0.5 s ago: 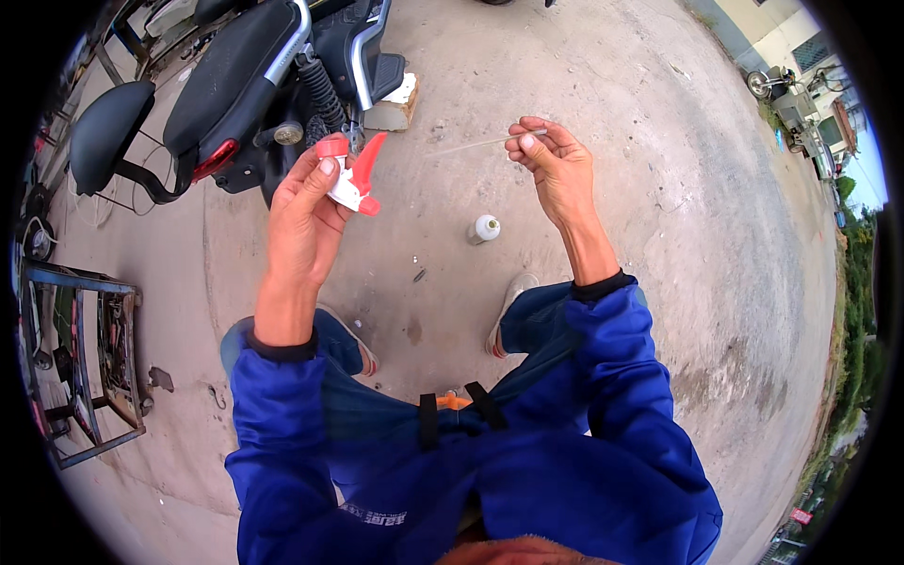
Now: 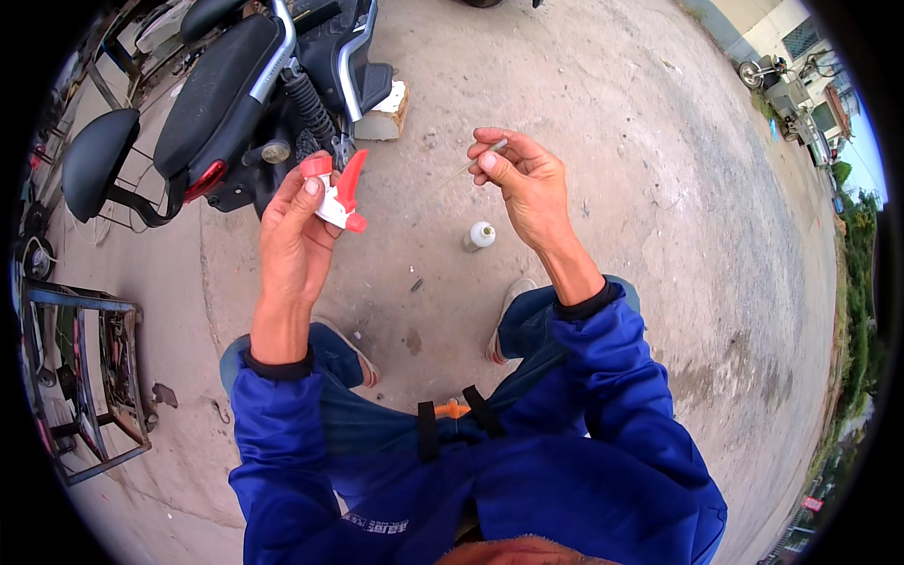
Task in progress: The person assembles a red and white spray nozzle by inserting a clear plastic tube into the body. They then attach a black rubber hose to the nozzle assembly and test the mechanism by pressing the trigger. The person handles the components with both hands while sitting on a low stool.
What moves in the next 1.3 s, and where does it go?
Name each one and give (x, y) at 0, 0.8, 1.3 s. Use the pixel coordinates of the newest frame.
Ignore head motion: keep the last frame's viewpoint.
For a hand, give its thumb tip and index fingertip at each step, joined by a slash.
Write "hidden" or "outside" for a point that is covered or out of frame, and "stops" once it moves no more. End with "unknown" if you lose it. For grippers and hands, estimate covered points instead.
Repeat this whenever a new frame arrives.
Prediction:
clear plastic tube: (473, 164) (477, 194) (436, 199)
right hand: (484, 155)/(480, 133) (467, 175)/(466, 164) (437, 207)/(433, 193)

